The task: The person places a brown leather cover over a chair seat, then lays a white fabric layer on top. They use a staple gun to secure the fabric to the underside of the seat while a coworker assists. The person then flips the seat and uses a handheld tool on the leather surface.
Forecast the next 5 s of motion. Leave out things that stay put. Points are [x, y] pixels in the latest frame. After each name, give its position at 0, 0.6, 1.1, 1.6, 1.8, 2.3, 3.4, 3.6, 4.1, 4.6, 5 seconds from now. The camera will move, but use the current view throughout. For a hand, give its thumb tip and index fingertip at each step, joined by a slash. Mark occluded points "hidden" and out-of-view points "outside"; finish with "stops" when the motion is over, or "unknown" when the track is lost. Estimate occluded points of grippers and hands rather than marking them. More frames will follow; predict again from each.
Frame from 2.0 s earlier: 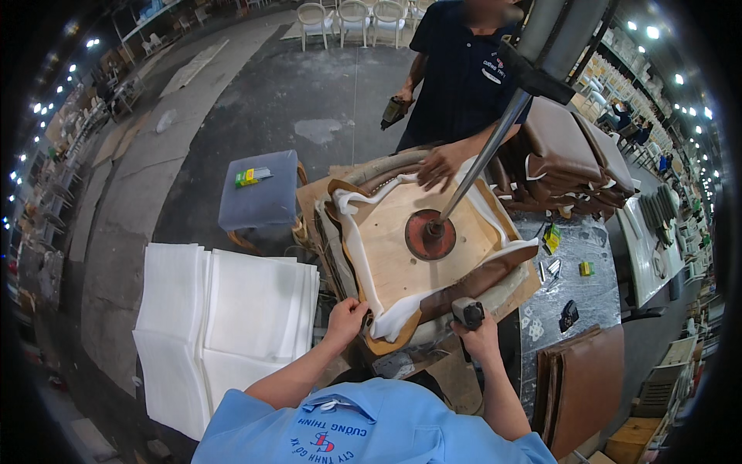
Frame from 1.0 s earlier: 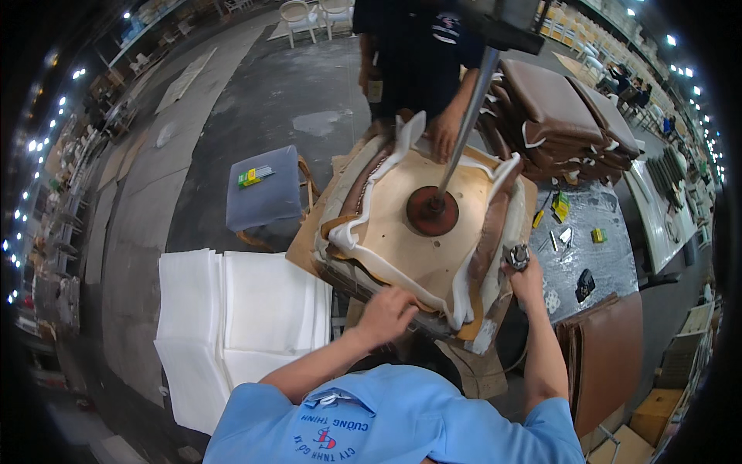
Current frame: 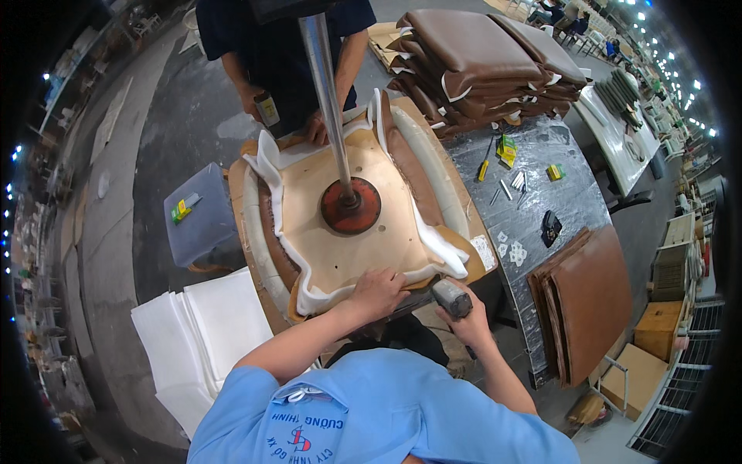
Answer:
grey pneumatic staple gun: [452, 299] [452, 295] [456, 291] [446, 262] [442, 259] [437, 257] [444, 272] [438, 280] [432, 285] [429, 288] [405, 293]
left hand: [406, 294]/[401, 284] [416, 284]/[408, 281] [413, 273]/[406, 273] [417, 265]/[412, 267] [418, 265]/[412, 266] [414, 270]/[408, 267] [409, 257]/[405, 259] [387, 269]/[384, 271] [368, 306]/[362, 298] [371, 302]/[361, 301] [375, 292]/[365, 297]
right hand: [437, 311]/[447, 280] [441, 303]/[450, 274] [443, 304]/[449, 274] [431, 274]/[435, 269] [427, 273]/[431, 269] [423, 269]/[430, 269] [427, 286]/[434, 269] [424, 296]/[429, 265] [420, 299]/[425, 265] [419, 298]/[428, 266] [388, 309]/[394, 299]

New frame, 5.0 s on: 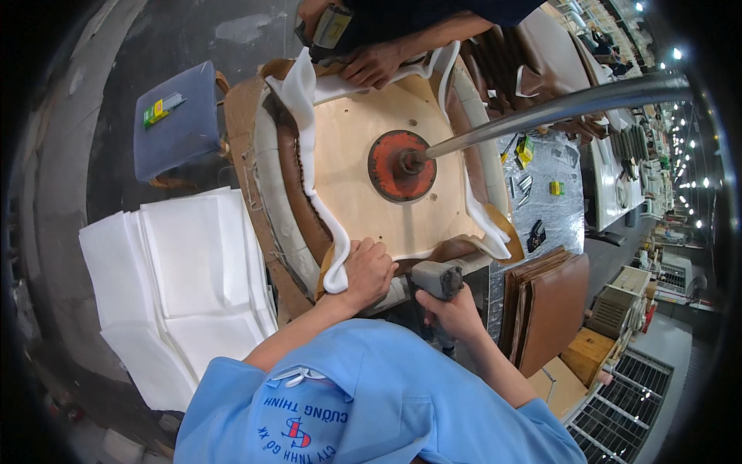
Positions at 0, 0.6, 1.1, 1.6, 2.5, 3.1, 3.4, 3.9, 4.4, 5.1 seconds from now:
grey pneumatic staple gun: [437, 281] [433, 270] [430, 268] [455, 288] [477, 258] [470, 249] [479, 252] [469, 253] [471, 250] [461, 250]
left hand: [396, 268]/[384, 271] [401, 265]/[392, 270] [401, 264]/[391, 267] [419, 261]/[416, 246] [441, 248]/[436, 239] [441, 247]/[438, 237] [441, 248]/[437, 235] [437, 249]/[432, 241] [432, 257]/[425, 241] [432, 251]/[426, 240]
right hand: [418, 294]/[421, 282] [414, 281]/[417, 279] [411, 282]/[416, 279] [439, 294]/[453, 271] [461, 267]/[463, 257] [457, 260]/[460, 255] [461, 261]/[465, 253] [454, 265]/[457, 258] [454, 262]/[459, 253] [445, 263]/[450, 255]

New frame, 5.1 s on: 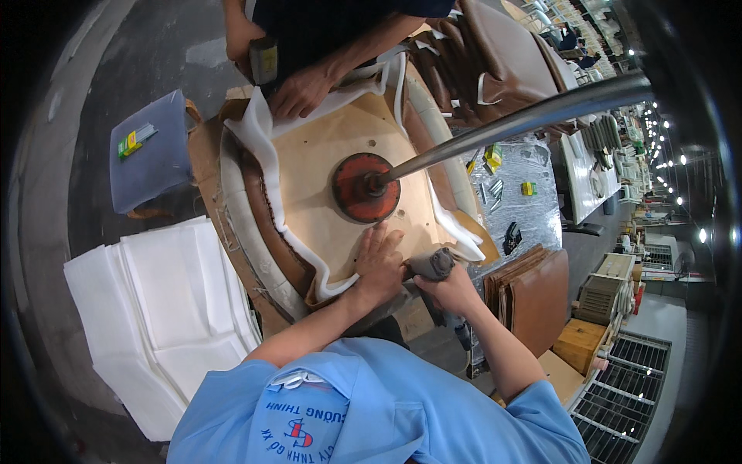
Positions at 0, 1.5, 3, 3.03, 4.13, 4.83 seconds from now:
grey pneumatic staple gun: [431, 267] [423, 279] [422, 292] [423, 289] [419, 280] [411, 282]
left hand: [404, 269]/[398, 260] [393, 273]/[389, 268] [380, 300]/[384, 284] [380, 294]/[382, 280] [382, 291]/[382, 277] [382, 305]/[383, 285]
right hand: [416, 281]/[421, 272] [409, 294]/[413, 284] [405, 300]/[410, 297] [406, 299]/[411, 297] [404, 292]/[406, 287] [397, 296]/[401, 288]

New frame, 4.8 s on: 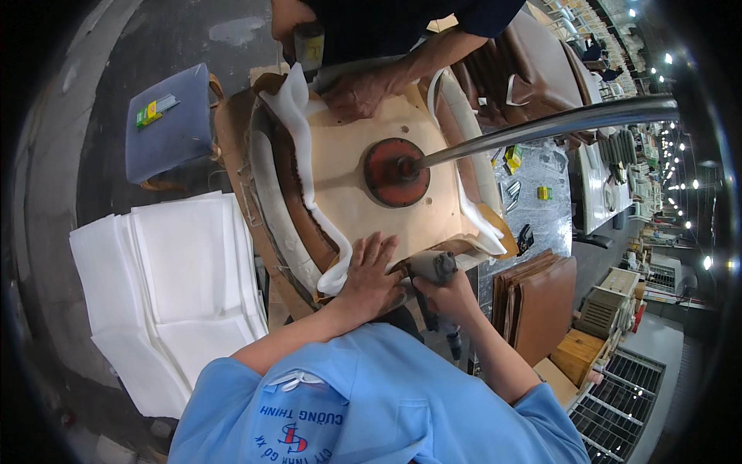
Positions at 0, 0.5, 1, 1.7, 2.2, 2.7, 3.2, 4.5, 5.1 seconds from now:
grey pneumatic staple gun: [432, 269] [452, 327] [469, 325] [513, 260] [552, 240] [539, 246] [519, 251] [526, 245] [536, 243]
left hand: [401, 290]/[404, 271] [419, 305]/[432, 276] [411, 298]/[424, 265] [411, 291]/[415, 262] [535, 231]/[530, 236] [548, 264]/[540, 256] [535, 250]/[532, 254] [532, 251]/[526, 238] [546, 267]/[536, 239]
right hand: [418, 282]/[421, 275] [434, 335]/[450, 311] [457, 325]/[467, 316] [514, 244]/[513, 247] [564, 230]/[550, 223] [551, 223]/[532, 219] [525, 220]/[509, 227] [544, 249]/[544, 241] [552, 258]/[548, 248]

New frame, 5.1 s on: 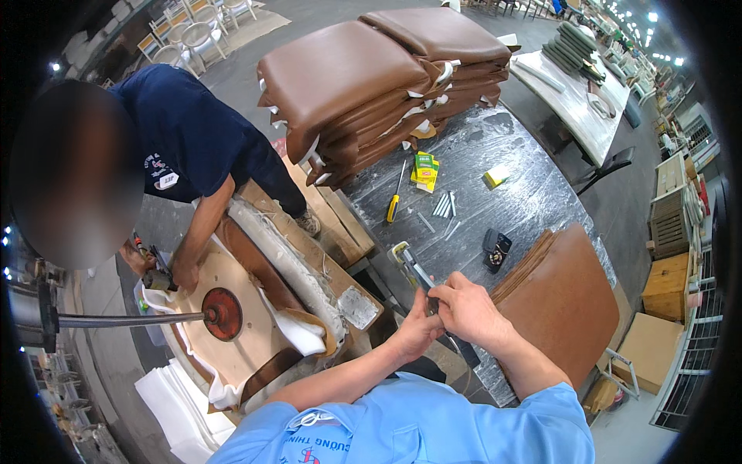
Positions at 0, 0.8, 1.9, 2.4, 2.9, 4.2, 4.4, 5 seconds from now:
grey pneumatic staple gun: [424, 290] [458, 281] [420, 250] [446, 259] [451, 267] hidden hidden hidden
left hand: [448, 317]/[434, 279] [465, 317]/[458, 291] [418, 280]/[404, 263] [279, 340]/[267, 334] [283, 342]/[269, 333] [202, 401]/[203, 400] [210, 392]/[202, 388] [223, 385]/[207, 381]
right hand: [444, 305]/[433, 293] [462, 257]/[441, 277] [427, 232]/[417, 239] [439, 246]/[454, 241] [446, 252]/[458, 253] [405, 276]/[414, 270] [360, 260]/[370, 245] [314, 290]/[318, 269]

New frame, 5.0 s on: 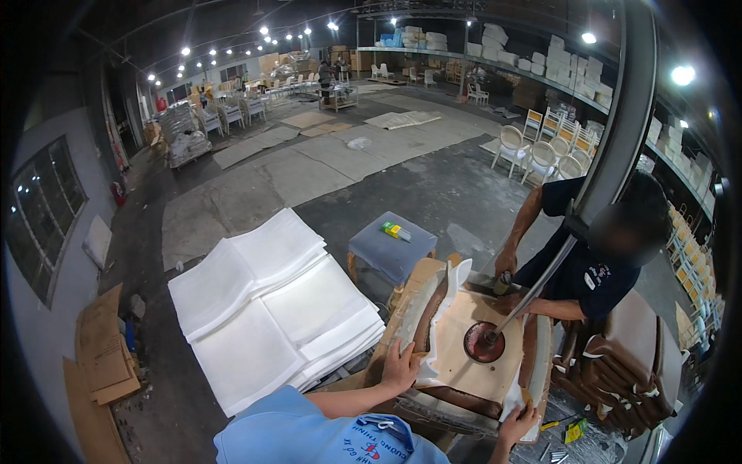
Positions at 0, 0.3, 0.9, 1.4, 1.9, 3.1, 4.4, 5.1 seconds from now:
left hand: [423, 355]/[415, 335] [419, 356]/[413, 337] [419, 362]/[416, 343] [415, 365]/[411, 346] [412, 353]/[405, 337] [409, 347]/[406, 332] [409, 341]/[407, 327] [431, 353]/[437, 343]
right hand: [520, 405]/[534, 400] [519, 406]/[532, 402] [524, 404]/[535, 398] [540, 403]/[548, 397] [533, 433]/[537, 428] [525, 396]/[542, 390] [523, 398]/[537, 396] [531, 428]/[522, 423]

